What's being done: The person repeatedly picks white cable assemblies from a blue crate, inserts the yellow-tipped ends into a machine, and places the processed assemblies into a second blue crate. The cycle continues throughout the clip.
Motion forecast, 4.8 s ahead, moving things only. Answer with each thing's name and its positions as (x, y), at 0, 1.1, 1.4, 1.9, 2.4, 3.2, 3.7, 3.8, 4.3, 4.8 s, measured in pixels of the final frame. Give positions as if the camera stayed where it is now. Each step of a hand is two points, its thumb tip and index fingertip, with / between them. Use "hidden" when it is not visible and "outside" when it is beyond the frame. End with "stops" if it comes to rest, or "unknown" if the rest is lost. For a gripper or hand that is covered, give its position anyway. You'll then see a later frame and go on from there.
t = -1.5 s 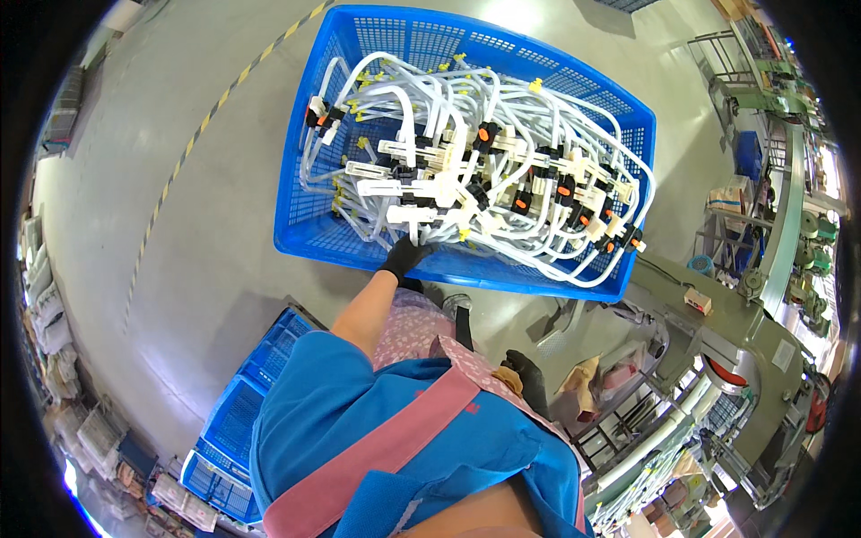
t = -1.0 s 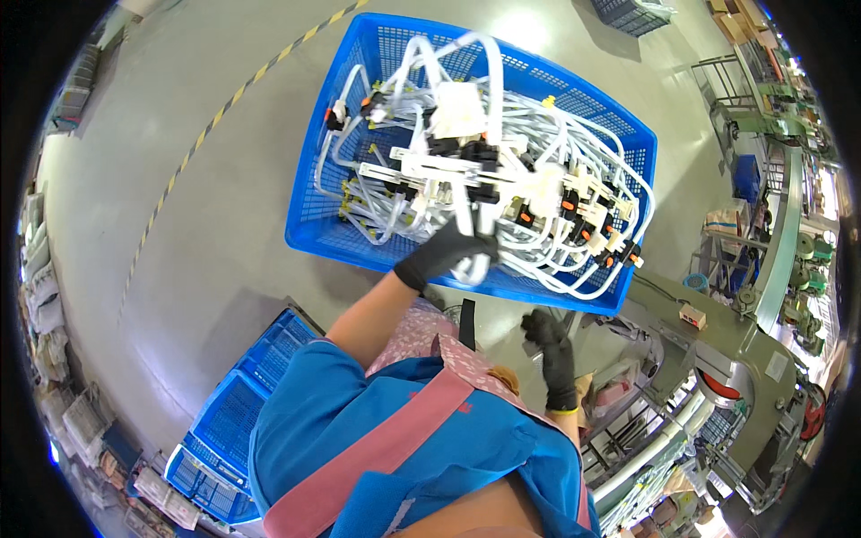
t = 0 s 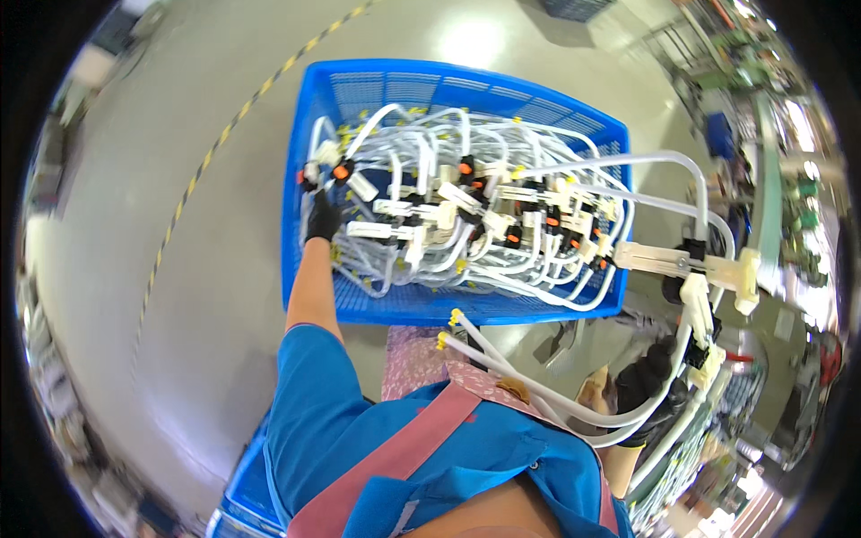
bunch of white yellow-tipped tube assemblies: (679, 296) (677, 464) (658, 499) (636, 474) (640, 442) (657, 437) (653, 437) (654, 432) (662, 420) (653, 408)
white yellow-tipped tube assembly: (313, 175) (611, 323) (658, 521) (640, 486) hidden hidden hidden hidden hidden hidden
left hand: (343, 205)/(321, 186) (570, 384)/(576, 332) (631, 515)/(650, 499) (624, 473)/(626, 466) (656, 422)/(666, 422) (620, 453)/(651, 440) (605, 448)/(622, 439) (603, 447)/(620, 437) (615, 435)/(635, 422) (596, 423)/(616, 409)
right hand: (674, 388)/(662, 336) (642, 498)/(652, 466) (631, 520)/(638, 496) (649, 485)/(641, 465) (608, 476)/(613, 455) (639, 449)/(642, 444) (684, 428)/(695, 420) (696, 412)/(704, 404) (700, 400)/(704, 392) (695, 392)/(695, 385)

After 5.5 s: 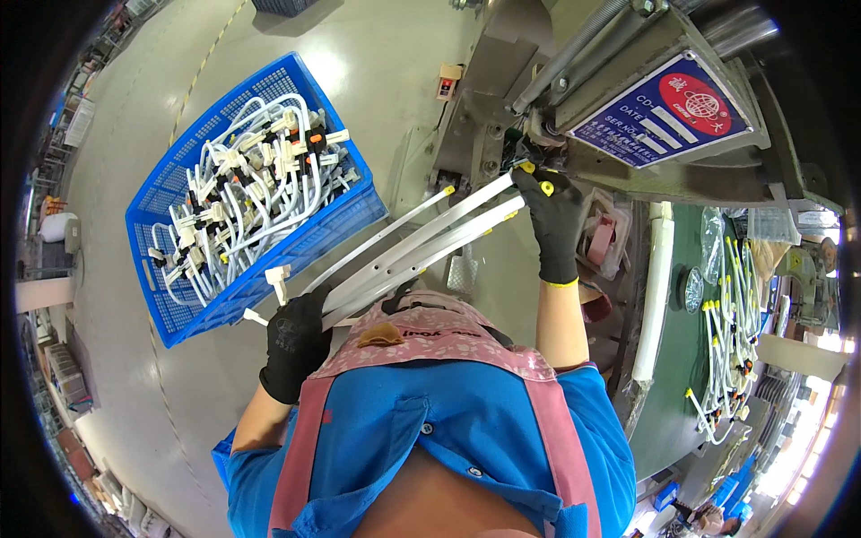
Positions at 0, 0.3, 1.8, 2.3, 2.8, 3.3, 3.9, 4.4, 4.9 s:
bunch of white yellow-tipped tube assemblies: (410, 253) (409, 252) (388, 285) (397, 258) (396, 248) (386, 254) (380, 268) (390, 266) (394, 271)
left hand: (333, 323)/(325, 289) (333, 320)/(325, 286) (313, 349)/(311, 315) (310, 318)/(309, 288) (320, 318)/(310, 273) (312, 316)/(315, 266) (303, 332)/(295, 284) (311, 334)/(315, 297) (317, 348)/(339, 305)
right hand: (518, 181)/(522, 170) (512, 176)/(516, 169) (507, 222)/(512, 210) (525, 180)/(535, 167) (511, 171)/(520, 168) (503, 168)/(513, 160) (495, 173)/(498, 162) (485, 201)/(497, 184) (483, 200)/(489, 191)

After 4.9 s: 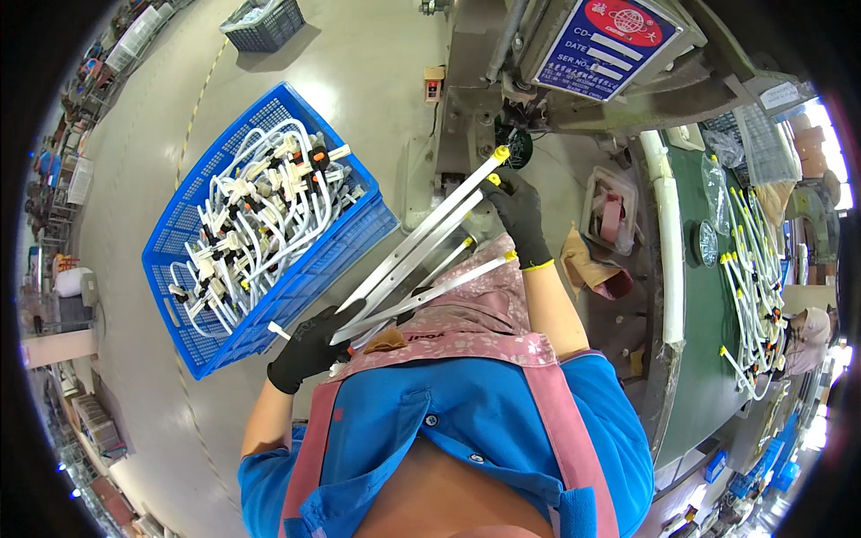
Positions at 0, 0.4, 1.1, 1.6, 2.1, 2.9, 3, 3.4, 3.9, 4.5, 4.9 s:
bunch of white yellow-tipped tube assemblies: (410, 262) (411, 255) (399, 236) (407, 236) (402, 237) (400, 236) (393, 234) (360, 228) (360, 238) (365, 246) (372, 242)
left hand: (346, 350)/(362, 303) (347, 352)/(362, 306) (334, 321)/(350, 273) (341, 324)/(363, 282) (339, 313)/(356, 269) (341, 319)/(351, 269) (337, 311)/(345, 262) (299, 288)/(298, 238) (319, 287)/(313, 253) (331, 296)/(320, 264) (342, 293)/(326, 263)
right hand: (485, 184)/(489, 175) (484, 185)/(486, 174) (503, 142)/(508, 133) (504, 145)/(512, 131) (498, 155)/(503, 145) (513, 226)/(512, 223) (513, 217)/(516, 210) (515, 156)/(518, 152) (508, 142)/(510, 134) (501, 146)/(506, 136) (499, 145)/(503, 132)

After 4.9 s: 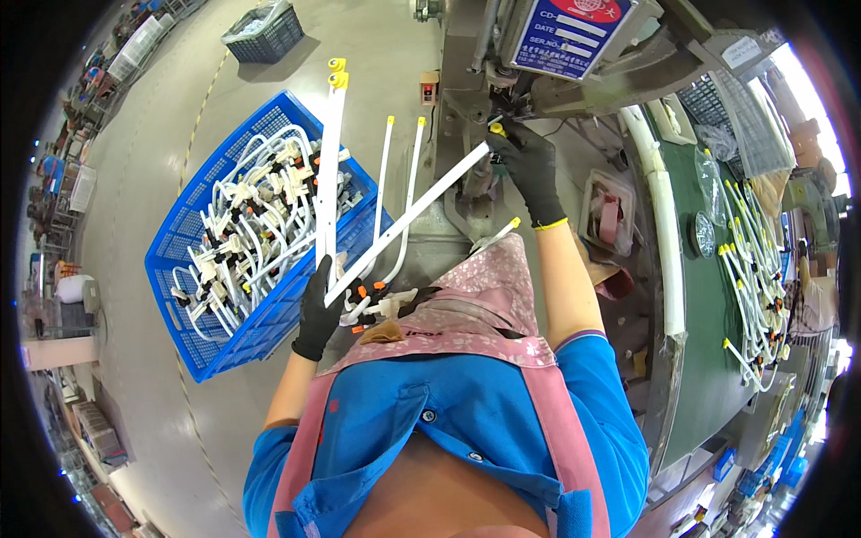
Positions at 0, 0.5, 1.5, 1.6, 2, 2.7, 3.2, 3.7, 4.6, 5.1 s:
bunch of white yellow-tipped tube assemblies: (370, 235) (369, 236) (367, 236) (366, 236) (374, 236) (366, 235) (365, 241) (345, 239) (388, 469) (386, 426)
left hand: (341, 289)/(326, 258) (345, 292)/(326, 262) (337, 296)/(321, 269) (338, 297)/(323, 269) (349, 307)/(329, 273) (331, 308)/(309, 278) (342, 312)/(312, 273) (323, 292)/(289, 252) outside/(249, 515) (313, 497)/(304, 484)
right hand: (490, 139)/(494, 128) (484, 132)/(491, 125) (483, 138)/(490, 130) (484, 137)/(492, 130) (491, 142)/(496, 132) (477, 150)/(480, 140) (506, 187)/(508, 178) (500, 234)/(493, 236) (378, 280)/(357, 306) (414, 286)/(387, 327)

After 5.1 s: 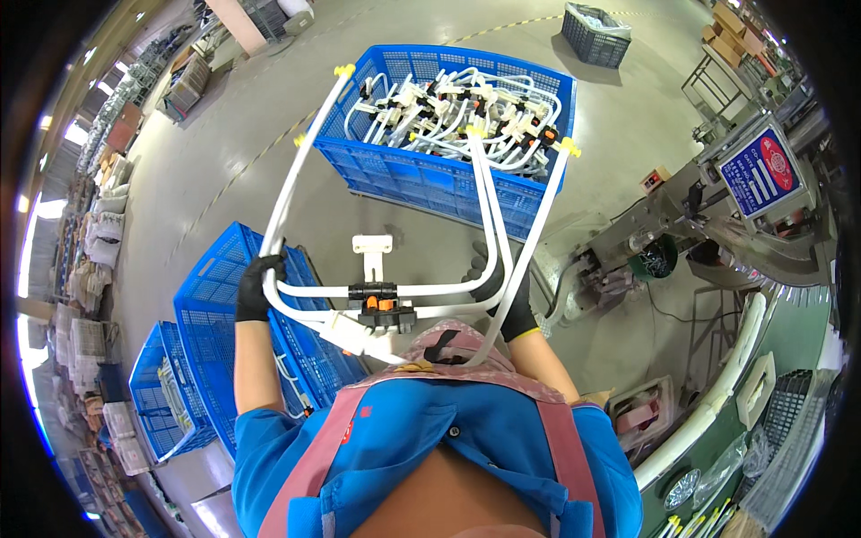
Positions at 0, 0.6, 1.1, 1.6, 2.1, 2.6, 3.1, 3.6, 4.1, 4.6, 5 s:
bunch of white yellow-tipped tube assemblies: (383, 289) (420, 246) (418, 209) (423, 215) (451, 234) (480, 299) (537, 258) (549, 234) (539, 243) (532, 257) (531, 258)
left hand: (273, 257)/(280, 247) (359, 248)/(354, 248) (372, 258)/(382, 226) (401, 217)/(408, 199) (413, 265)/(416, 251) (418, 310)/(435, 289) (474, 267)/(494, 247) (490, 231)/(509, 220) (487, 240)/(498, 234) (484, 251)/(502, 240) (485, 255)/(500, 244)
right hand: (521, 247)/(475, 245) (440, 217)/(427, 207) (386, 221)/(384, 219) (355, 261)/(362, 251) (374, 302)/(390, 291) (608, 323)/(605, 320) (658, 246)/(661, 241) (657, 247)/(664, 235) (647, 243)/(654, 239) (626, 284)/(637, 281) (631, 281)/(629, 281)

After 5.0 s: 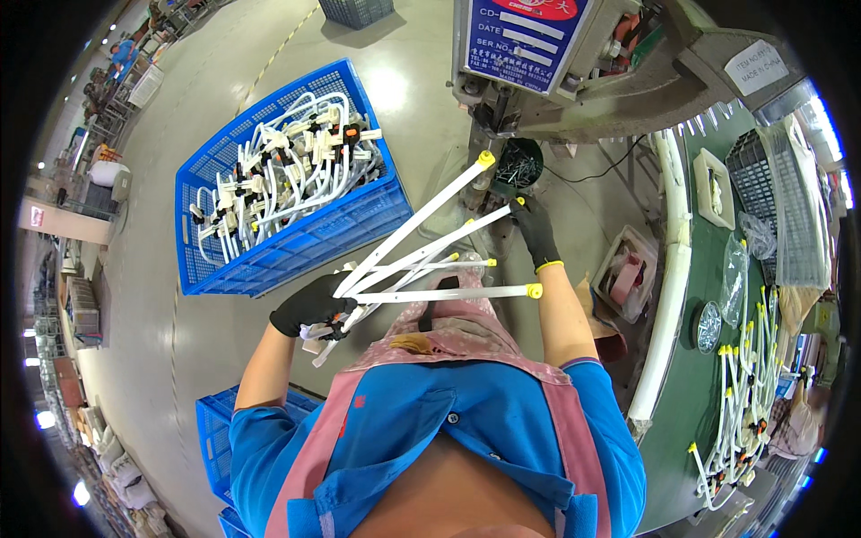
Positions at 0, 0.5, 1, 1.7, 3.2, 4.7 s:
bunch of white yellow-tipped tube assemblies: (401, 266) (399, 268) (380, 263) (381, 271) (369, 247) (367, 252)
left hand: (355, 307)/(363, 283) (347, 313)/(355, 287) (323, 322)/(328, 299) (332, 331)/(333, 311) (333, 288)/(333, 269) (338, 292)/(339, 266)
right hand: (512, 202)/(512, 201) (524, 192)/(526, 186) (491, 153)/(495, 143) (481, 160)/(487, 151) (487, 155)/(495, 141) (487, 232)/(486, 222)

